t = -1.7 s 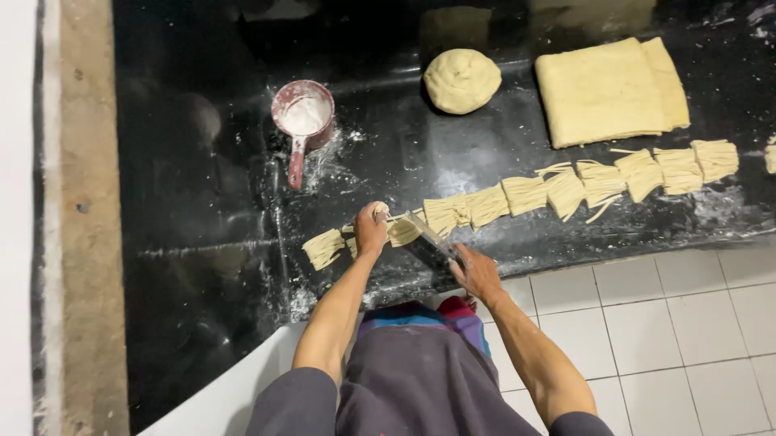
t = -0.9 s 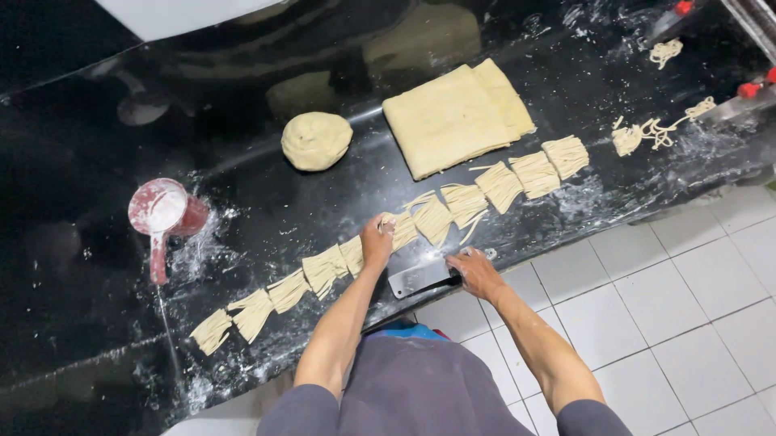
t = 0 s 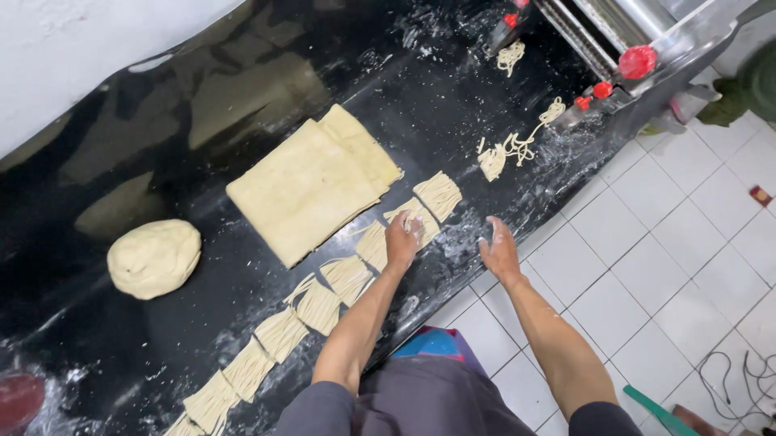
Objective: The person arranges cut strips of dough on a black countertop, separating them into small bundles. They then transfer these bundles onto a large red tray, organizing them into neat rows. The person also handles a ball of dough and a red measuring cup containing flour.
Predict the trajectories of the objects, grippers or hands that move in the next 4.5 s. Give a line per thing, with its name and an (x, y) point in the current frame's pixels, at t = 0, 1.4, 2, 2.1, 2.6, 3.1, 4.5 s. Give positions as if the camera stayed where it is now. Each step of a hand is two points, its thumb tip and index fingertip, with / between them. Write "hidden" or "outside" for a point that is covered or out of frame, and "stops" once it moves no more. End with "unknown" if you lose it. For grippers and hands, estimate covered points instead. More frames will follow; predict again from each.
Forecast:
tangle of loose noodle scraps: (503, 154) (468, 98) (461, 91) (455, 75) (431, 68) (429, 81) hidden
small clump of noodle scraps: (510, 56) (510, 56) (488, 62) (474, 57) hidden hidden hidden
left hand: (419, 217)/(411, 210) (466, 117)/(447, 90) (465, 106)/(447, 81) (452, 99)/(434, 73) (424, 108)/(410, 89) (395, 215)/(386, 195) outside/(180, 404)
right hand: (483, 240)/(487, 217) (486, 98)/(483, 80) (475, 85)/(482, 69) (457, 89)/(463, 69) (439, 111)/(432, 89) (439, 204)/(422, 191) (250, 381)/(239, 368)

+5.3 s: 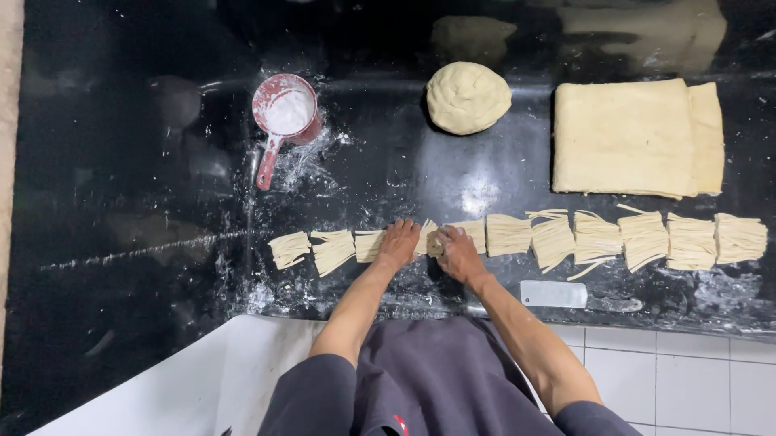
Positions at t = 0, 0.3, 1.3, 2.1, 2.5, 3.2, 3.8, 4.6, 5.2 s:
bundle of cut noodle strips: (423, 237) (429, 237) (428, 237) (426, 201) (433, 192) (467, 206) (472, 210) (464, 207) (464, 205)
pinch of short dough bits: hidden hidden hidden (430, 253) (430, 253) (430, 253) (430, 253) (430, 253) (428, 233)
left hand: (412, 256)/(417, 227) (414, 243)/(419, 229) (418, 238)/(413, 234) (419, 210)/(422, 212) (431, 205)/(433, 194) (459, 221)/(456, 197) (456, 220)/(459, 198) (444, 218)/(450, 194) (422, 255)/(425, 219)
right hand: (440, 258)/(434, 235) (443, 260)/(437, 235) (446, 257)/(442, 232) (439, 236)/(441, 218) (429, 208)/(428, 205) (469, 213)/(473, 218) (490, 210)/(491, 200) (485, 220)/(482, 198) (438, 243)/(431, 234)

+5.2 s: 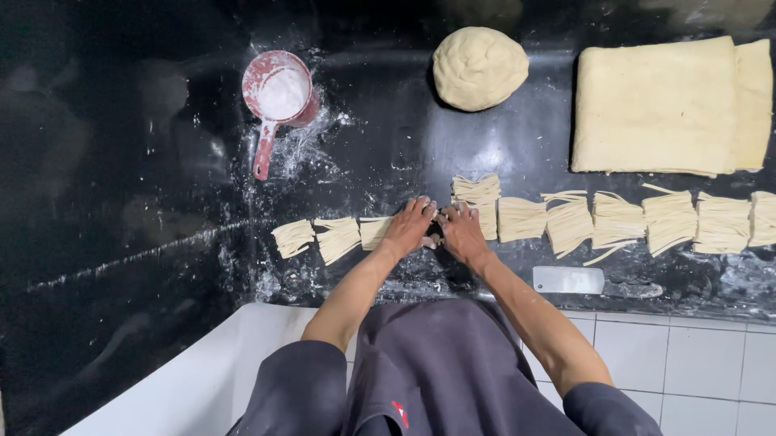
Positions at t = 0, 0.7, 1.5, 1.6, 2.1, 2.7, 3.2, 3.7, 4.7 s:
pinch of short dough bits: (436, 220) (440, 234) (434, 245) (425, 244) (423, 244) (426, 243) (431, 246) stops
left hand: (430, 243)/(433, 206) (431, 247)/(435, 227) (426, 263)/(428, 237) (418, 260)/(415, 249) (299, 274)/(291, 266) (419, 262)/(422, 253) (422, 256)/(424, 228) (423, 253)/(426, 233) (425, 251)/(431, 237)
right hand: (447, 231)/(440, 221) (447, 243)/(443, 236) (440, 250)/(436, 245) (442, 249)/(437, 244) (432, 258)/(423, 237) (445, 258)/(438, 239) (434, 261)/(434, 239) (439, 258)/(433, 234) (439, 244)/(434, 244)

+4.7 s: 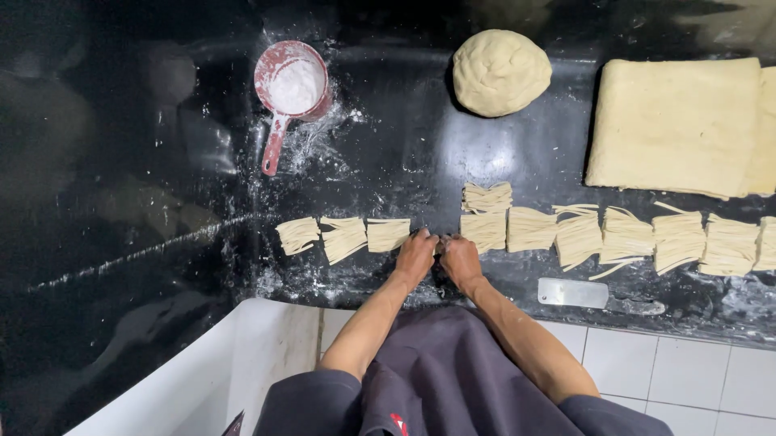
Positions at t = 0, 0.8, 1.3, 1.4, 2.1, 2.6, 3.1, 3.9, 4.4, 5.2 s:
left hand: (430, 252)/(438, 238) (436, 251)/(437, 240) (433, 246)/(436, 239) (434, 246)/(435, 240) (421, 245)/(430, 242) (419, 247)/(425, 247) (420, 246)/(425, 248) (417, 250)/(427, 251) (425, 258)/(433, 254) (430, 259)/(435, 252)

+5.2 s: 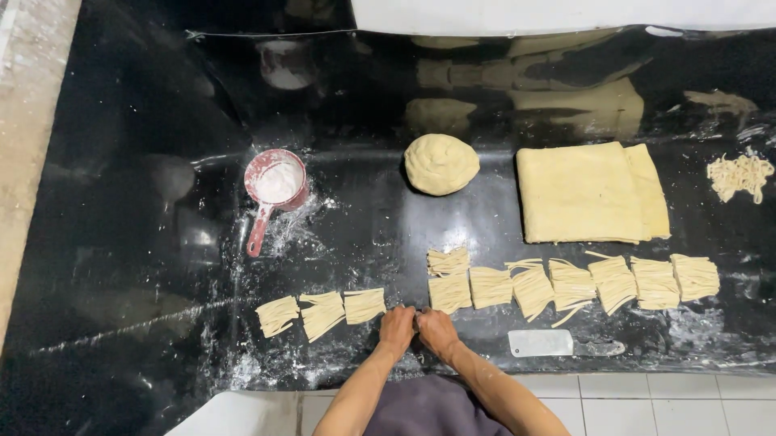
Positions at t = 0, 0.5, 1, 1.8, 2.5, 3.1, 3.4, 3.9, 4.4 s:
pinch of short dough bits: hidden (423, 311) (526, 267) (731, 200) hidden hidden hidden hidden hidden
left hand: (408, 324)/(411, 318) (418, 317)/(417, 312) (525, 271)/(529, 262) (716, 195)/(731, 191) (720, 177)/(716, 176) (681, 212)/(679, 216) (620, 248)/(617, 253) (520, 302)/(522, 306) (464, 317)/(468, 323)
right hand: (424, 324)/(420, 321) (426, 317)/(427, 311) (530, 277)/(527, 268) (735, 201)/(734, 191) (718, 186)/(719, 182) (720, 214)/(715, 212) (668, 248)/(659, 248) (600, 297)/(593, 294) (560, 289)/(553, 285)

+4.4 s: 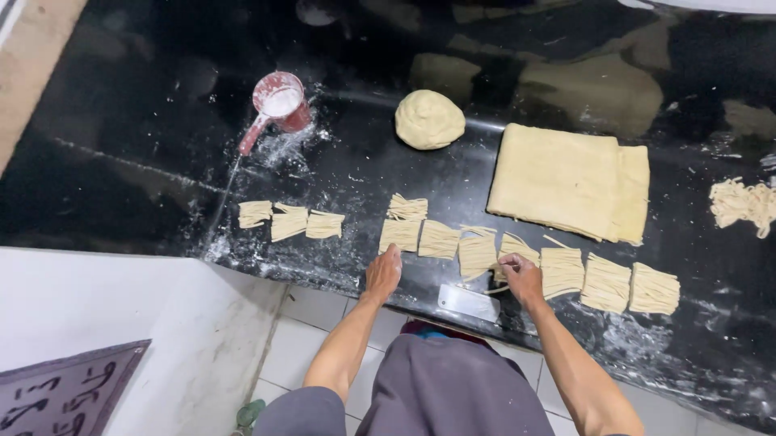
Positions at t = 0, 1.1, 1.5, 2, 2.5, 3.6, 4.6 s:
steel cleaver: (480, 306) (480, 306) (468, 304) (483, 308) (483, 300) (361, 134) (404, 163)
left hand: (394, 255)/(398, 263) (379, 233)/(375, 236) (405, 242)/(403, 245) (435, 250)/(432, 254) (422, 251)/(419, 254) (324, 202)/(328, 202) (623, 282)/(639, 263)
right hand: (503, 266)/(499, 261) (442, 257)/(440, 254) (486, 307)/(488, 301) (513, 334)/(511, 313) (508, 324)/(505, 303) (395, 169)/(394, 157) (651, 295)/(663, 270)

